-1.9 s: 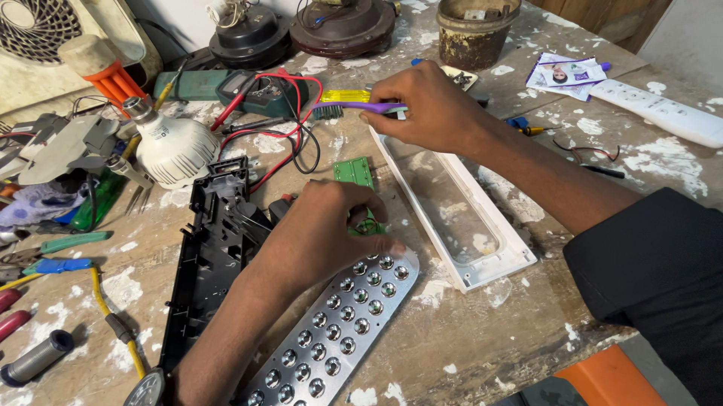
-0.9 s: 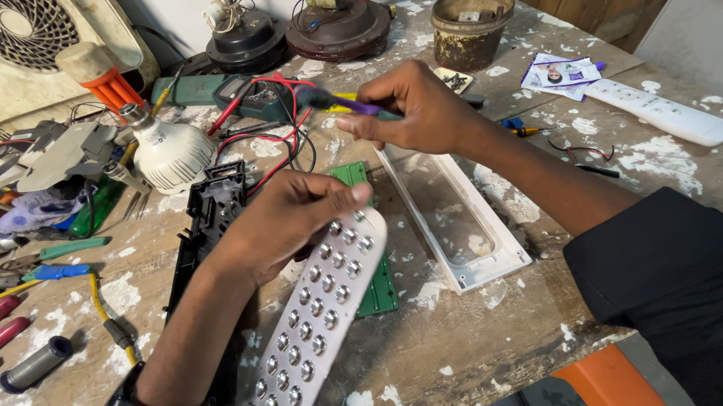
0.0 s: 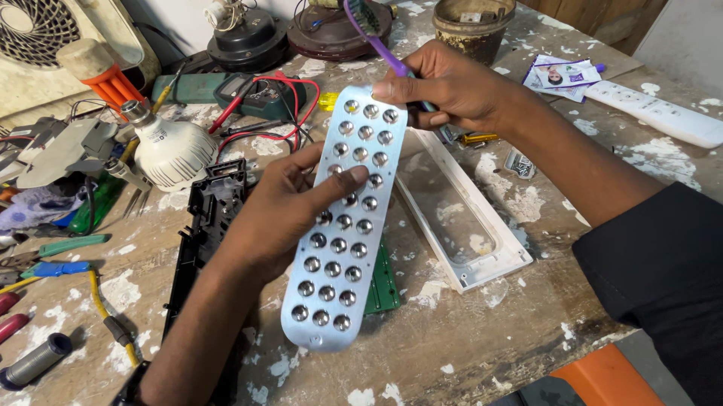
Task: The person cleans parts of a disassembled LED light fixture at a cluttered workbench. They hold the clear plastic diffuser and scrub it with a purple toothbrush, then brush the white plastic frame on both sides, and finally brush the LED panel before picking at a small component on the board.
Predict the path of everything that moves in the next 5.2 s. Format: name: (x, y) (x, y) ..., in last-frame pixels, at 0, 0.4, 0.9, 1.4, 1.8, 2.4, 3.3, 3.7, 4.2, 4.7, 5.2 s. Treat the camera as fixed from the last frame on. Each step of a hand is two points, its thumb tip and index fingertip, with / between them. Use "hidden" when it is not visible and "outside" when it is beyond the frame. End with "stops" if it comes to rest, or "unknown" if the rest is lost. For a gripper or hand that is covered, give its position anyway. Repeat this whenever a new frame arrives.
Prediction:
purple toothbrush: (400, 70) (463, 39) (491, 13) (482, 30) (440, 70) (396, 119) (422, 104) (434, 108) (430, 114) (435, 118) (435, 120)
silver LED reflector panel: (346, 217) (361, 100) (356, 73) (349, 77) (382, 141) (383, 175) (404, 158) (420, 168) (420, 173) (419, 173) (422, 180)
left hand: (360, 177)/(368, 165) (321, 155)/(335, 135) (293, 142)/(297, 135) (254, 120)/(243, 86) (268, 120)/(264, 89) (272, 126)/(261, 83) (389, 212)/(347, 139) (435, 243)/(392, 169) (432, 246)/(392, 147) (425, 243)/(386, 161) (427, 245)/(388, 157)
right hand: (385, 93)/(391, 117) (444, 11)/(442, 36) outside/(468, 9) (462, 15)/(462, 35) (445, 86)/(426, 104) (402, 181)/(358, 133) (412, 153)/(420, 153) (424, 153)/(437, 157) (418, 155)/(451, 156) (414, 158)/(440, 157) (421, 164)/(451, 151)

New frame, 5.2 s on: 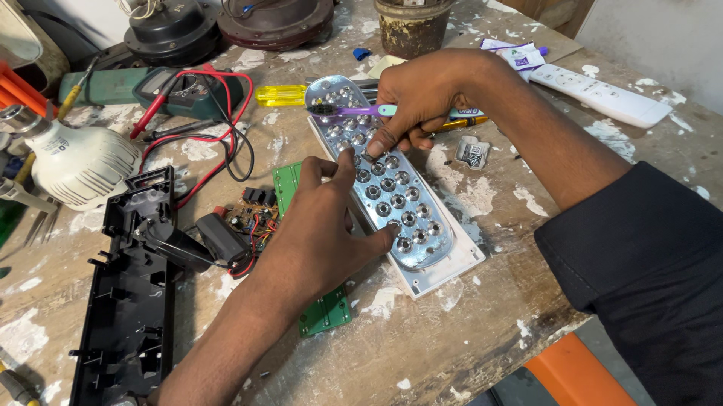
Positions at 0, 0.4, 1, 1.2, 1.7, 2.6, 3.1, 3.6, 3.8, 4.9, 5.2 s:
purple toothbrush: (387, 111) (386, 118) (389, 122) (388, 120) (359, 92) (360, 104) (361, 105) (358, 99) (358, 100) (354, 94) (345, 80)
silver LED reflector panel: (378, 174) (381, 178) (385, 184) (384, 186) (389, 193) stops
left hand: (387, 242)/(341, 153) (398, 248)/(345, 158) (399, 248)/(348, 176) (397, 247)/(350, 179) (397, 247)/(358, 181) (397, 243)/(365, 190) (399, 241)/(370, 189) (398, 239)/(370, 191) stops
right hand: (376, 157)/(407, 141) (377, 160)/(409, 149) (377, 166)/(416, 145) (379, 162)/(413, 142) (343, 113)/(350, 99) (348, 123)/(343, 107) (347, 123)/(346, 106) (345, 118)/(346, 93) (343, 123)/(348, 96) (340, 110)/(344, 95) (339, 88)/(343, 77)

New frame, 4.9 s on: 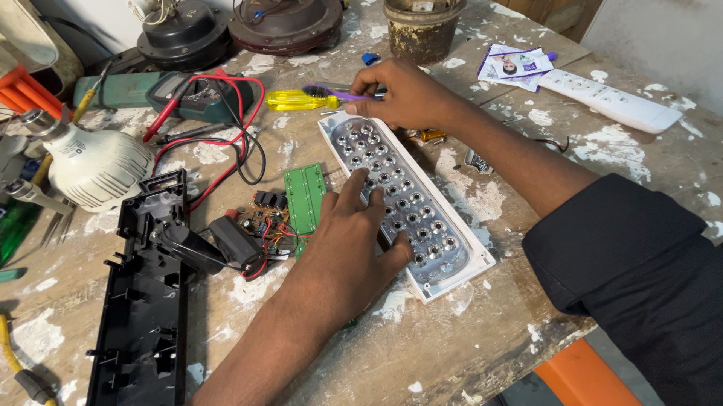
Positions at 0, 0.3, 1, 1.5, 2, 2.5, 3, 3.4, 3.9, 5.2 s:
purple toothbrush: (361, 98) (353, 84) (361, 84) (411, 81) (431, 104) (445, 112) (458, 97) stops
left hand: (402, 243)/(375, 196) (404, 245)/(374, 197) (404, 246)/(377, 182) (397, 254)/(366, 193) (390, 270)/(363, 200) (398, 280)/(372, 206) (397, 277)/(370, 203) (411, 223)/(410, 178) (425, 226)/(420, 191) (421, 221)/(412, 194)
right hand: (348, 114)/(352, 99) (347, 92)/(351, 82) (349, 94)/(357, 83) (412, 87)/(408, 81) (436, 114)/(425, 107) (437, 127)/(432, 120) (448, 174)/(440, 163) (491, 189)/(490, 180) (482, 197)/(471, 185) (489, 189)/(483, 178)

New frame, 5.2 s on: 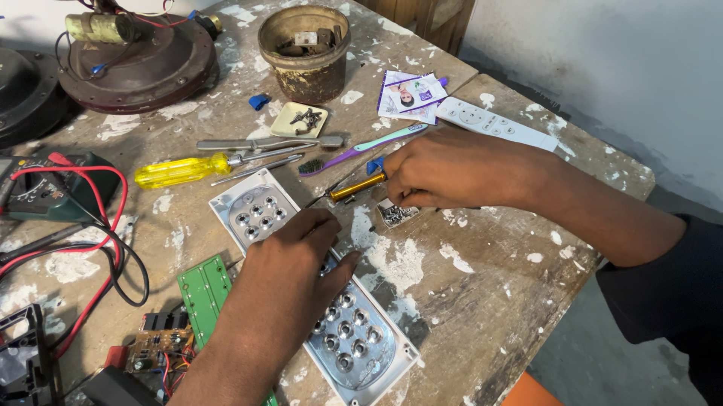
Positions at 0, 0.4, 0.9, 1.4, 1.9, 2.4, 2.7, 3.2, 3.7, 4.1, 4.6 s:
tiny screw: hidden hidden hidden hidden hidden hidden hidden hidden hidden (356, 211) (330, 217)
left hand: (351, 263)/(337, 234) (350, 266)/(336, 233) (349, 266)/(335, 233) (350, 264)/(333, 236) (351, 263)/(334, 236) (351, 264)/(333, 238) (351, 264)/(334, 237) (348, 264)/(333, 236) (347, 267)/(336, 233) (340, 232)/(336, 209) (309, 239)/(312, 209)
right hand: (410, 215)/(403, 203) (410, 216)/(394, 209) (409, 212)/(402, 200) (404, 214)/(390, 203) (420, 220)/(396, 211) (412, 214)/(396, 210) (414, 213)/(409, 206) (414, 213)/(412, 204) (400, 201)/(401, 192) (367, 218)/(364, 210) (341, 219)/(335, 223)

